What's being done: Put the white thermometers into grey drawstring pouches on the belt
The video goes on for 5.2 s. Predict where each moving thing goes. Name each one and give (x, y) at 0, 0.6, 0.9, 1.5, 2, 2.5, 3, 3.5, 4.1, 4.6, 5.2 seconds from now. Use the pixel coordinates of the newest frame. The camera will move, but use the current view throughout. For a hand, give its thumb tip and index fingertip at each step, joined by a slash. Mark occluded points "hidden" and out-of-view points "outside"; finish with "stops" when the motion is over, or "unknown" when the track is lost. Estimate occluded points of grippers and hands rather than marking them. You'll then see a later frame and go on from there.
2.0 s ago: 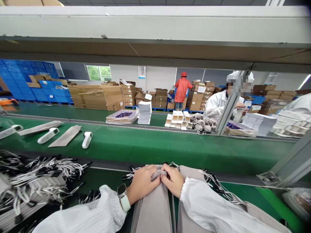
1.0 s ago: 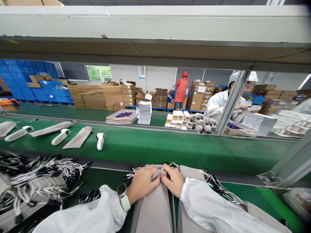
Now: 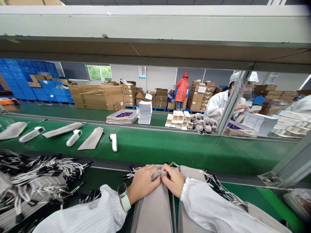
white thermometer: (114, 142) (114, 142) (114, 142) (114, 142) (132, 137) (145, 141) hidden hidden hidden hidden hidden
white thermometer: (74, 138) (74, 138) (74, 138) (74, 138) (74, 138) (74, 138) (74, 138) (74, 138) (74, 138) (116, 137) (137, 111)
grey drawstring pouch: (156, 204) (154, 200) (155, 190) (155, 189) (154, 184) (148, 173) (158, 174) (158, 177) (191, 164) (223, 152) (223, 152)
grey drawstring pouch: hidden hidden hidden hidden hidden hidden hidden hidden (141, 187) (141, 187) (154, 185)
left hand: (159, 175)/(157, 177) (159, 176)/(156, 178) (159, 176)/(157, 177) (156, 173)/(157, 175) (156, 172)/(160, 174) (148, 155)/(149, 162) (154, 153)/(147, 161) (157, 155)/(158, 160) (151, 175)/(155, 174) (145, 176)/(150, 177) (164, 175)/(159, 173)
right hand: (163, 176)/(163, 177) (163, 176)/(163, 177) (164, 176)/(163, 177) (163, 169)/(159, 165) (135, 145)/(136, 136) (155, 149)/(156, 149) (166, 144)/(167, 147) (159, 160)/(159, 155) (175, 143)/(177, 136) (130, 143)/(134, 139) (167, 143)/(170, 134)

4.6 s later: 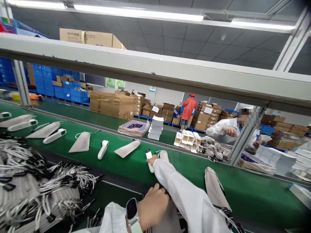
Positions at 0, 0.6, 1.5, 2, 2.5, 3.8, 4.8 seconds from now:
white thermometer: (150, 161) (230, 173) hidden hidden hidden hidden hidden
white thermometer: (103, 150) (103, 150) (103, 150) (103, 150) (103, 150) (206, 171) hidden
grey drawstring pouch: (168, 219) (186, 224) (179, 226) (199, 225) (192, 172) hidden (226, 178)
grey drawstring pouch: hidden hidden hidden outside outside (182, 225) (176, 218)
left hand: (165, 206)/(170, 208) (189, 210)/(183, 206) (180, 185)/(177, 193) (179, 171)/(181, 186) (170, 230)/(173, 217) (185, 212)/(178, 210) (182, 188)/(175, 191)
right hand: (145, 161)/(148, 156) (190, 171)/(190, 160) (183, 188)/(176, 191) (195, 175)/(188, 172) (192, 179)/(196, 165) (199, 170)/(207, 157) (195, 171)/(187, 181)

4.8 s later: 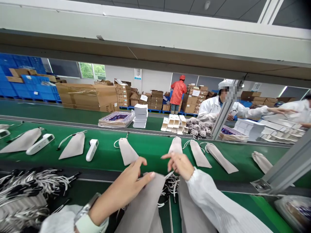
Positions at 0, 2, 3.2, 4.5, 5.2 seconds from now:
white thermometer: (92, 150) (122, 149) hidden hidden hidden
grey drawstring pouch: (144, 204) (232, 164) stops
grey drawstring pouch: hidden hidden (162, 199) (228, 162) (228, 162)
right hand: (171, 153)/(164, 164) (128, 151)/(133, 142) (178, 144)/(176, 150) (167, 161)/(165, 159) (136, 159)/(137, 158)

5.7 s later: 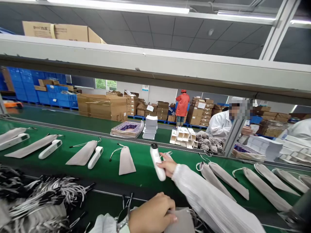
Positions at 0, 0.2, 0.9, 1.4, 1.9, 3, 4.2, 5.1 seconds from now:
white thermometer: (157, 162) (185, 172) hidden hidden hidden hidden hidden hidden
white thermometer: (95, 157) (95, 157) (95, 157) (95, 157) (95, 157) (151, 163) hidden hidden
grey drawstring pouch: (181, 222) (186, 226) (182, 217) (209, 223) (192, 168) (283, 188) stops
grey drawstring pouch: hidden hidden hidden hidden outside (182, 229) (190, 224) (196, 164)
left hand: (178, 219)/(176, 223) (186, 211)/(184, 221) (180, 188)/(177, 198) (187, 193)/(191, 214) (187, 227)/(190, 211) (182, 224)/(179, 216) (174, 184)/(169, 191) (183, 228)/(181, 203)
right hand: (155, 163)/(158, 151) (183, 174)/(186, 153) (177, 185)/(176, 206) (197, 221)/(178, 195) (190, 173)/(192, 163) (148, 162)/(151, 154) (178, 176)/(183, 193) (190, 150)/(190, 149)

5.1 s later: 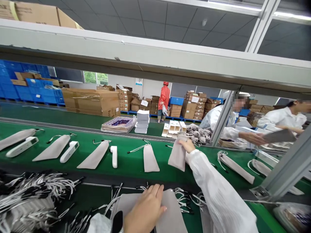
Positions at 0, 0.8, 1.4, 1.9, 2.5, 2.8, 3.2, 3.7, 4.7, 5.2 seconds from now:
white thermometer: (114, 157) (114, 157) (140, 156) (178, 156) hidden hidden hidden hidden hidden hidden
white thermometer: (69, 151) (69, 151) (69, 151) (69, 151) (69, 151) (69, 151) (69, 151) (69, 151) (158, 164) (168, 163)
grey drawstring pouch: (178, 153) (224, 168) stops
grey drawstring pouch: (170, 212) (170, 212) (166, 209) (168, 211) (160, 199) (175, 195) (172, 198) (178, 166) (208, 167) (208, 167)
grey drawstring pouch: hidden hidden hidden hidden hidden hidden hidden (165, 222) (158, 214) (166, 211)
left hand: (165, 209)/(166, 189) (157, 204)/(167, 198) (165, 204)/(170, 207) (165, 189)/(163, 200) (155, 166)/(154, 174) (155, 170)/(151, 179) (155, 165)/(157, 172) (164, 200)/(167, 196) (155, 202)/(153, 201) (163, 182)/(156, 189)
right hand: (177, 142)/(178, 141) (166, 161)/(164, 156) (136, 159)/(138, 151) (168, 153)/(169, 136) (155, 166)/(154, 180) (172, 146)/(171, 145) (153, 182)/(147, 170) (176, 163)/(178, 153) (160, 160)/(162, 148) (167, 152)/(169, 147)

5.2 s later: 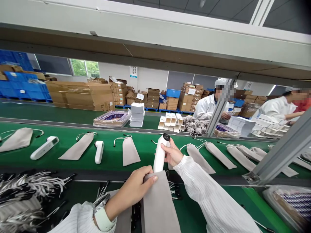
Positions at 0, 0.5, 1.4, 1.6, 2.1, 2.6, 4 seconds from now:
white thermometer: (99, 152) (99, 152) (99, 152) (99, 152) (99, 152) (99, 152) (165, 155)
grey drawstring pouch: (159, 204) (149, 204) (158, 205) (168, 162) (172, 161) (188, 157) (211, 159)
grey drawstring pouch: hidden hidden hidden (170, 213) (170, 213) (170, 213) (162, 218)
left hand: (156, 175)/(149, 182) (153, 167)/(150, 175) (154, 171)/(153, 187) (157, 178)/(146, 196) (164, 186)/(151, 202) (159, 196)/(159, 182) (156, 189)/(154, 190)
right hand: (161, 144)/(163, 139) (152, 159)/(152, 173) (159, 193)/(149, 176) (161, 169)/(163, 160) (165, 165)/(174, 163) (187, 149)/(190, 148) (159, 154)/(162, 135)

